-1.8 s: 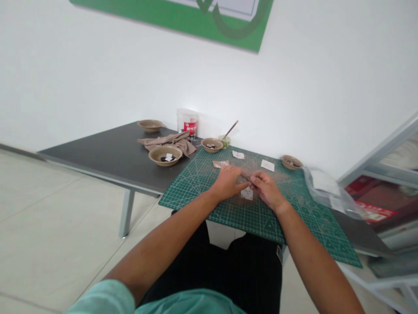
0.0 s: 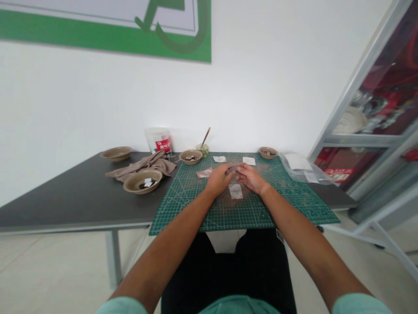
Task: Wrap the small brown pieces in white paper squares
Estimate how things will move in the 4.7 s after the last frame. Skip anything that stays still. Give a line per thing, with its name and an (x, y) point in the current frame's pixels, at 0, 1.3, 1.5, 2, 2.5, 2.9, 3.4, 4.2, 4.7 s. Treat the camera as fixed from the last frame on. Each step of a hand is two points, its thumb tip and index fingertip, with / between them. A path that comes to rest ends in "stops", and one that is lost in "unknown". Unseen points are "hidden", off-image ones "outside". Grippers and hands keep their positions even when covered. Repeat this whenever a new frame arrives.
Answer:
small brown piece: (234, 169) (234, 172) (235, 172) (235, 171) (234, 171) (233, 169) (234, 168) (230, 170) (220, 168)
left hand: (233, 174)/(234, 166) (233, 167)/(235, 174) (234, 172)/(236, 169) (234, 175)/(235, 167) (234, 175)/(236, 169) (234, 174)/(234, 168) (233, 173)/(234, 167) (231, 170)/(230, 169) (225, 167)/(223, 168)
right hand: (237, 168)/(237, 168) (237, 172)/(240, 172) (238, 170)/(241, 171) (238, 169)/(238, 168) (234, 170)/(236, 169) (236, 167)/(236, 169) (238, 168)/(237, 166) (236, 170)/(235, 171) (237, 193)/(236, 187)

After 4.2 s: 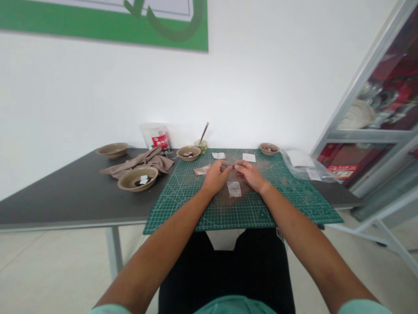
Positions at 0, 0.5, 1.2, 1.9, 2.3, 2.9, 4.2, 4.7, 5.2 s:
small brown piece: (229, 167) (218, 165) (215, 163) (215, 164) (216, 165) (216, 166) (220, 163) (221, 164) (232, 168)
small dusty white paper square: (234, 188) (233, 189) (232, 170) (249, 160) (271, 162) stops
larger white paper square: (249, 157) (249, 157) (249, 157) (249, 157) (249, 157) (243, 159) (227, 186) (231, 195) (230, 193)
left hand: (230, 167)/(229, 166) (223, 164)/(222, 165) (220, 162)/(218, 164) (220, 163)/(218, 165) (221, 164)/(219, 166) (222, 165)/(220, 167) (225, 163)/(224, 166) (226, 164)/(226, 166) (230, 168)/(232, 170)
right hand: (235, 167)/(234, 168) (236, 191)/(234, 184) (234, 178)/(231, 179) (250, 162)/(247, 159) (274, 155)/(283, 150) (245, 168)/(245, 165) (235, 192)/(234, 195) (245, 193)/(236, 195) (235, 171)/(230, 164)

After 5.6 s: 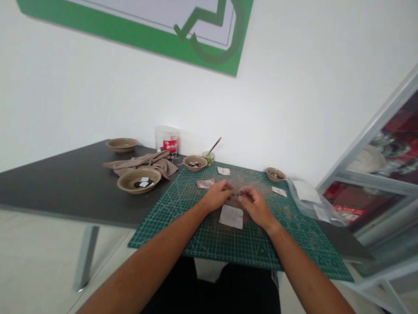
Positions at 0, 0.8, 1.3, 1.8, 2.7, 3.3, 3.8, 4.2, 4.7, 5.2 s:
small brown piece: (238, 194) (231, 215) (234, 219) (235, 216) (236, 216) (237, 218) (233, 227) (234, 227) (231, 217) (236, 213)
left hand: (233, 194)/(234, 193) (224, 224)/(225, 212) (221, 228)/(224, 214) stops
right hand: (240, 199)/(238, 194) (234, 220)/(227, 219) (232, 223)/(229, 225) (231, 222)/(230, 225) (232, 219)/(234, 222) (232, 222)/(233, 223) (229, 229)/(229, 229) (230, 230)/(231, 230) (231, 224)/(231, 226) (233, 219)/(234, 221)

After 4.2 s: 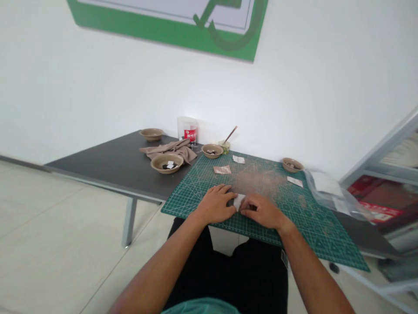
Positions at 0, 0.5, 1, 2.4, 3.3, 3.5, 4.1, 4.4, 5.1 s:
small brown piece: (245, 206) (243, 198) (248, 194) (243, 203) (244, 194) (252, 201) (243, 201) (253, 204) (245, 194)
right hand: (242, 208)/(242, 208) (242, 203)/(242, 205) (244, 199)/(245, 201) (242, 205)/(244, 207) (242, 199)/(243, 201) (247, 203)/(248, 205) (242, 204)/(243, 206) (249, 203)/(250, 206) (243, 199)/(244, 204)

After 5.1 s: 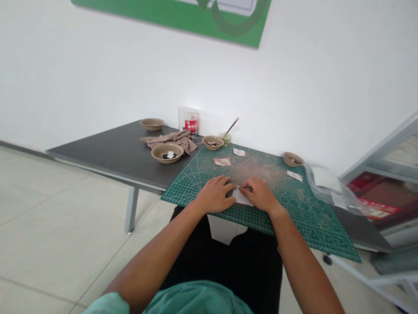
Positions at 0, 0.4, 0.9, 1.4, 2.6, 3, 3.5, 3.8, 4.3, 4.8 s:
small brown piece: (245, 188) (242, 190) (247, 188) (251, 190) (249, 196) (248, 195) (250, 190) (250, 190) (247, 192) (246, 193)

